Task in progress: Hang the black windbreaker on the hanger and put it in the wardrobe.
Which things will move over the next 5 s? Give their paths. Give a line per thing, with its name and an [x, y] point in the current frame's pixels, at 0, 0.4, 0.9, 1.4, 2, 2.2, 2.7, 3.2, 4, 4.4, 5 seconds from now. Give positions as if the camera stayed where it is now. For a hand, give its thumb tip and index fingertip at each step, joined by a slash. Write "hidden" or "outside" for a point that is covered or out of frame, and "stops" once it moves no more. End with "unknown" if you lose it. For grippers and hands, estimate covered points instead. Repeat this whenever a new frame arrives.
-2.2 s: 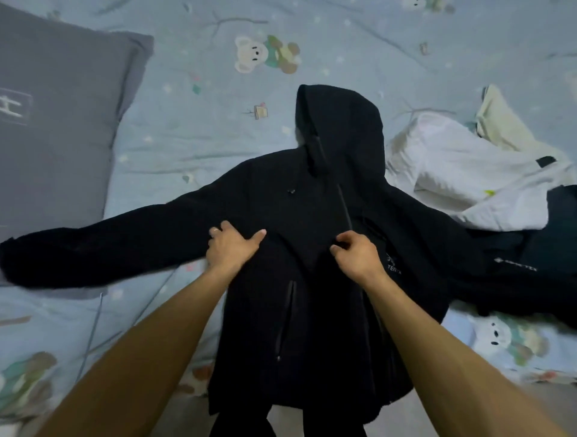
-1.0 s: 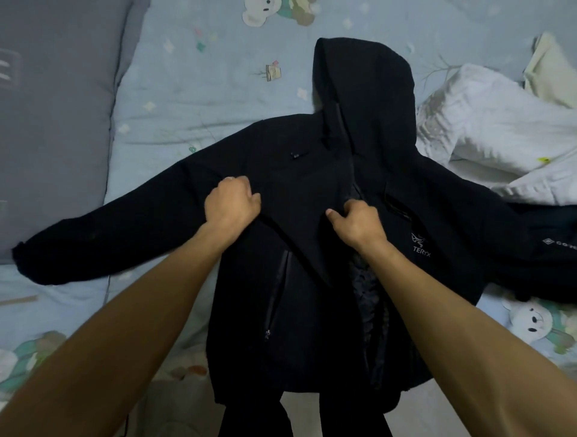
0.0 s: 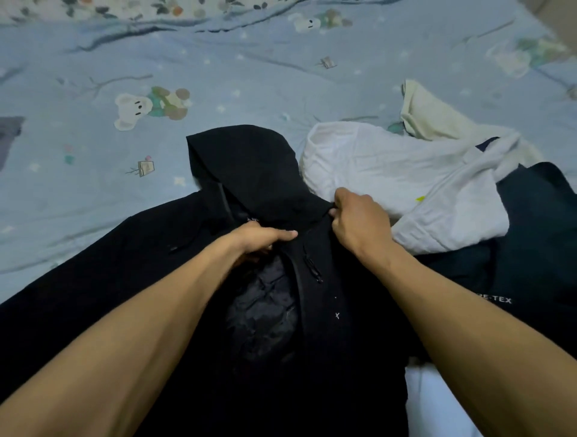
black hooded windbreaker: [275, 329] [267, 330] [266, 320] [248, 331] [229, 360] [221, 377] [224, 373] [224, 373] [224, 373] [224, 373] [233, 352]
wire hanger: outside outside outside outside outside outside outside outside outside outside [116, 312]
left hand: [299, 231]/[283, 236] [263, 211]/[268, 206] [276, 192]/[273, 204] [271, 255]/[266, 272] outside outside outside outside outside outside/[169, 351] [154, 315]/[163, 263]
right hand: [336, 208]/[340, 209] [320, 219]/[334, 211] [323, 197]/[333, 198] [304, 247]/[301, 239] outside outside outside outside outside outside/[203, 395] [218, 313]/[259, 282]

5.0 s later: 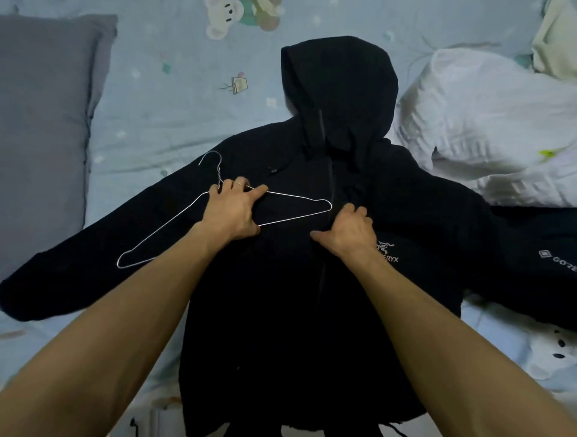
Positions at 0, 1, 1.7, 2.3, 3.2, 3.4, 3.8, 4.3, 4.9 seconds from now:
black hooded windbreaker: [320, 266] [324, 271] [335, 252] [318, 254] [325, 249] [329, 247] [320, 355] hidden hidden
wire hanger: [225, 219] [305, 203] [345, 162] [350, 171] [343, 176] [343, 176] [340, 204] [357, 82] hidden
left hand: [258, 226]/[264, 184] [305, 228]/[288, 167] [336, 191]/[292, 141] [246, 169]/[249, 158] [302, 166]/[291, 148] [300, 154]/[295, 136] [275, 188]/[269, 145] unknown
right hand: [313, 233]/[347, 212] [379, 203]/[383, 197] [346, 180]/[363, 131] [339, 186]/[336, 149] [363, 165]/[395, 115] [373, 158]/[416, 125] [380, 182]/[404, 188] unknown

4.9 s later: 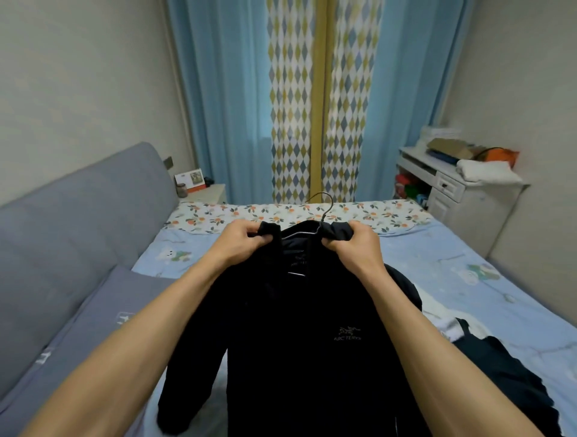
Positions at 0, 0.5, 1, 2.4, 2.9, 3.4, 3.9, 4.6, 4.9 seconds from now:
black hooded windbreaker: [302, 351] [310, 345] [307, 326] [315, 344] [309, 340] [307, 348] [313, 343] [313, 328] [309, 317]
wire hanger: [311, 254] [316, 252] [301, 238] [310, 258] [298, 249] [296, 254] [307, 250] [311, 239] [307, 231]
left hand: [269, 238]/[274, 232] [283, 243]/[289, 235] [272, 225]/[274, 228] [273, 247]/[283, 243] [264, 239]/[265, 244] [267, 239]/[267, 245] [278, 236]/[279, 241] [280, 225]/[286, 226] [277, 221]/[282, 218]
right hand: [324, 238]/[335, 236] [328, 235]/[339, 232] [350, 220]/[351, 232] [339, 238]/[344, 245] [335, 229]/[344, 241] [352, 254]/[355, 258] [347, 256]/[355, 263] [349, 238]/[341, 231] [351, 232]/[338, 230]

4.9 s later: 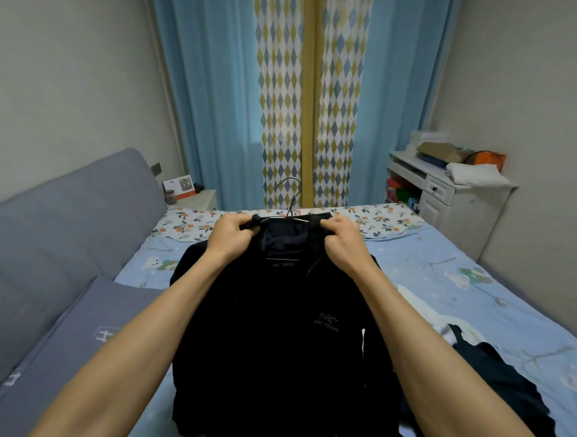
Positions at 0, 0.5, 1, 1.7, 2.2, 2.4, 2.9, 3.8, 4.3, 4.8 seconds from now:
black hooded windbreaker: [284, 335] [283, 339] [285, 338] [274, 339] [252, 318] [253, 319] [265, 328] [268, 327] [269, 324] [273, 329]
wire hanger: [288, 239] [285, 247] [287, 244] [266, 239] [244, 216] [247, 215] [250, 224] [263, 228] [265, 233] [265, 236]
left hand: [256, 228]/[263, 226] [266, 220]/[254, 233] [233, 225]/[243, 218] [234, 227]/[231, 235] [207, 205]/[213, 205] [210, 199]/[215, 201] [213, 211]/[220, 212] [228, 214]/[235, 216] [224, 184]/[229, 184] [252, 212]/[256, 214]
right hand: [333, 240]/[321, 238] [318, 242]/[315, 250] [321, 244]/[319, 248] [303, 227]/[296, 232] [282, 218]/[297, 215] [286, 213]/[300, 220] [311, 216]/[320, 232] [307, 220]/[303, 222] [296, 222]/[292, 226] [302, 219]/[297, 220]

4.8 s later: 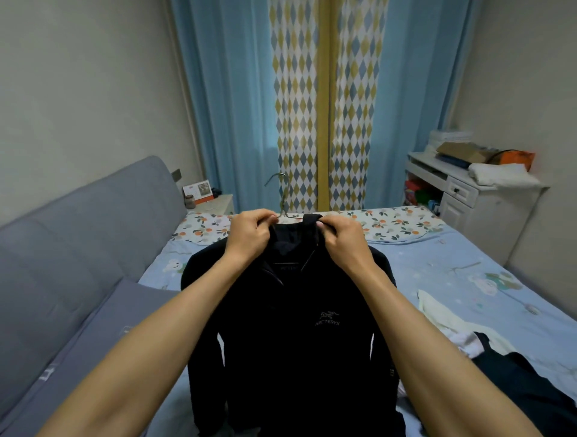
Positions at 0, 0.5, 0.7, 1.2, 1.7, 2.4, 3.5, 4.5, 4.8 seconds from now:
black hooded windbreaker: [293, 333] [294, 327] [288, 328] [292, 327] [288, 334] [300, 333] [292, 329] [298, 329] [300, 322]
wire hanger: [284, 240] [281, 234] [268, 233] [280, 231] [269, 237] [289, 243] [275, 229] [282, 227] [284, 225]
left hand: [271, 217]/[276, 219] [269, 211]/[275, 216] [255, 212]/[263, 216] [269, 207]/[276, 214] [304, 213]/[295, 214] [277, 227]/[271, 223] [274, 207]/[278, 213] [282, 202]/[286, 211] [285, 202]/[289, 211]
right hand: [321, 223]/[316, 224] [313, 215]/[310, 218] [321, 226]/[332, 219] [329, 225]/[330, 230] [316, 229]/[316, 230] [328, 233]/[333, 233] [367, 241]/[363, 239] [338, 209]/[354, 229] [348, 193]/[355, 214]

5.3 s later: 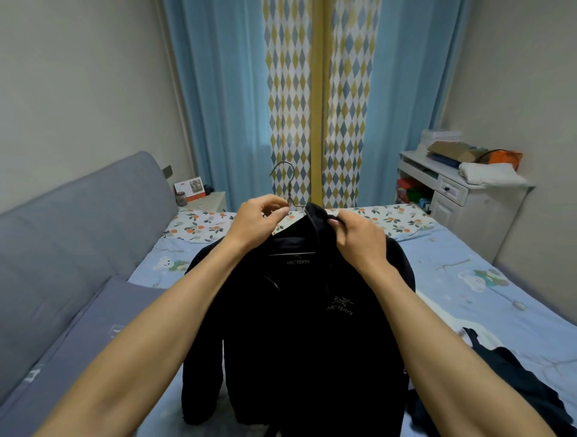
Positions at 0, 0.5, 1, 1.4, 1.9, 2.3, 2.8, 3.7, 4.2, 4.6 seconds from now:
black hooded windbreaker: [302, 329] [299, 327] [294, 332] [267, 313] [249, 410] outside hidden hidden hidden hidden
wire hanger: [291, 231] [287, 232] [284, 230] [260, 200] [155, 280] outside hidden hidden hidden hidden
left hand: [287, 210]/[288, 210] [232, 203]/[238, 208] [245, 231]/[240, 231] [199, 198]/[207, 199] [7, 339]/[48, 307] unknown
right hand: [334, 218]/[346, 230] [327, 225]/[336, 237] [323, 216]/[325, 226] [301, 189]/[309, 206] [220, 231]/[242, 247] outside unknown

